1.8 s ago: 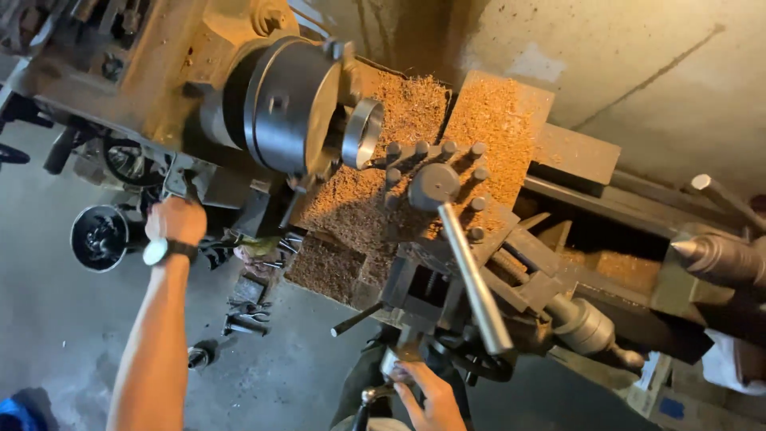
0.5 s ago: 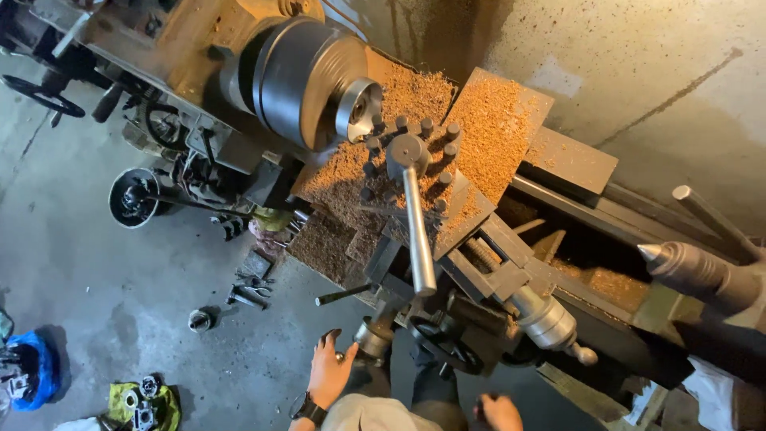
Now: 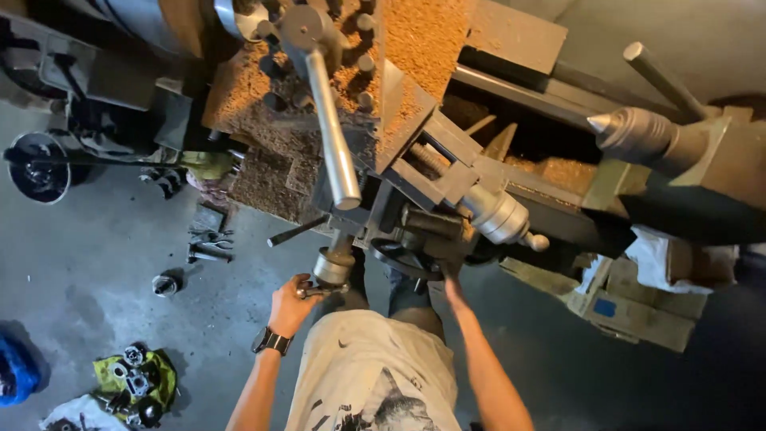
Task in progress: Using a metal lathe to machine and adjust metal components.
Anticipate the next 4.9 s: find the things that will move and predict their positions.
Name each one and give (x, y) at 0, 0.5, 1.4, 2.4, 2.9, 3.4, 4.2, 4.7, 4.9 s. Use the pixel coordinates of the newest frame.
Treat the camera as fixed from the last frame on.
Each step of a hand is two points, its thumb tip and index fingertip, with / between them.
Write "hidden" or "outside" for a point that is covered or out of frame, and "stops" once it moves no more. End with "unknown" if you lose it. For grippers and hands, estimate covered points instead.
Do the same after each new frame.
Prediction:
black carriage handwheel: (407, 260) (416, 275) (414, 279) (408, 275) (410, 275) (412, 274) (418, 280) (411, 275) (411, 272)
cross-slide crank handle with silver dial: (323, 287) (323, 309) stops
left hand: (322, 296)/(306, 275) (407, 288)/(395, 290) (389, 265)/(391, 272) (400, 264)/(394, 268) (398, 258)/(392, 259) (421, 262)/(383, 251) (407, 255)/(400, 254) (429, 263)/(389, 248) (428, 261)/(394, 249)
right hand: (445, 269)/(438, 262) (420, 289)/(426, 284) (432, 292)/(444, 278) (415, 283)/(431, 280) (428, 286)/(438, 270) (423, 276)/(431, 273) (437, 285)/(446, 279) (429, 275)/(443, 279) (427, 271)/(444, 277)

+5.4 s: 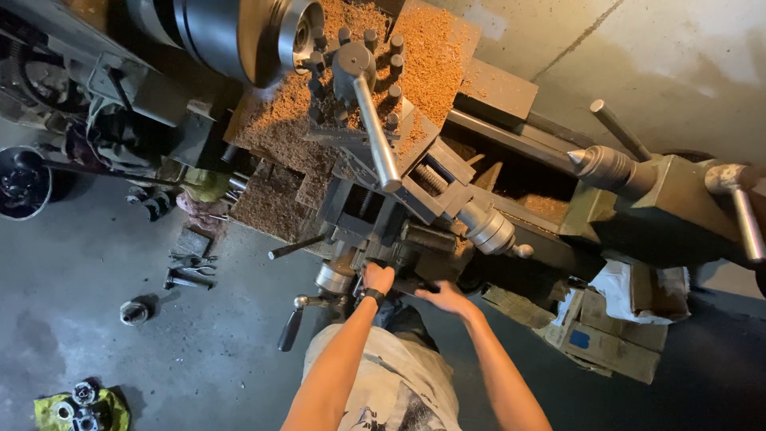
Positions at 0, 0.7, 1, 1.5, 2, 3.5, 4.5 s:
black carriage handwheel: (401, 279) (399, 275) (402, 274) (401, 281) (402, 281) (410, 287) (414, 292)
left hand: (388, 269)/(379, 266) (398, 270)/(392, 277) (405, 276)/(387, 281) (396, 273)/(394, 277) (389, 266)/(387, 271) (399, 271)/(398, 271) (409, 283)/(401, 284)
right hand: (417, 292)/(429, 283) (406, 287)/(415, 288) (405, 287)/(420, 291) (410, 291)/(425, 290) (416, 293)/(427, 289) (427, 297)/(440, 295) (413, 295)/(436, 307)

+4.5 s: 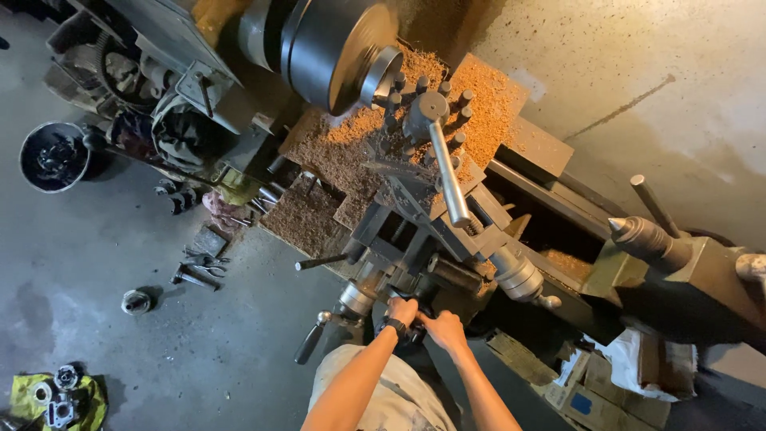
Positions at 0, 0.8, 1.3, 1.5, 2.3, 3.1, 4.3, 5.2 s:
left hand: (411, 301)/(403, 302) (406, 289)/(408, 290) (419, 307)/(407, 307) (399, 313)/(394, 306) (347, 330)/(336, 323) (414, 317)/(413, 297) (426, 327)/(407, 320) (426, 327)/(415, 318)
right hand: (417, 314)/(439, 327) (433, 314)/(445, 317) (428, 312)/(451, 330) (427, 313)/(451, 331) (442, 314)/(437, 321) (446, 317)/(444, 319) (438, 316)/(438, 312) (429, 313)/(422, 315)

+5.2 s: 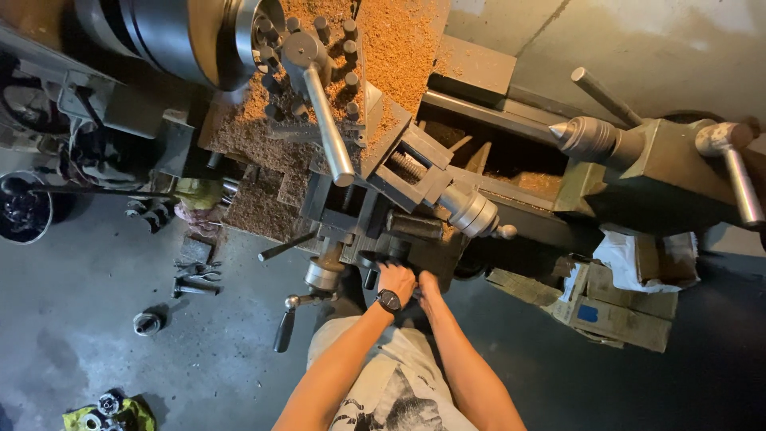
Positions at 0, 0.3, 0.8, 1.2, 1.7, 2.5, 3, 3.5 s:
black carriage handwheel: (393, 265) (390, 265) (388, 272) (389, 264) (381, 261) stops
left hand: (415, 284)/(404, 276) (409, 285)/(397, 277) (391, 284)/(373, 277) (398, 281)/(379, 275) (399, 277)/(385, 271) (398, 276)/(388, 271) (383, 275)/(368, 269) (389, 277)/(375, 271)
right hand: (421, 270)/(415, 273) (423, 267)/(416, 269) (426, 264)/(417, 264) (425, 262)/(419, 259) (416, 263)/(410, 261) (409, 263)/(400, 264) (415, 264)/(405, 266) (421, 265)/(411, 268)

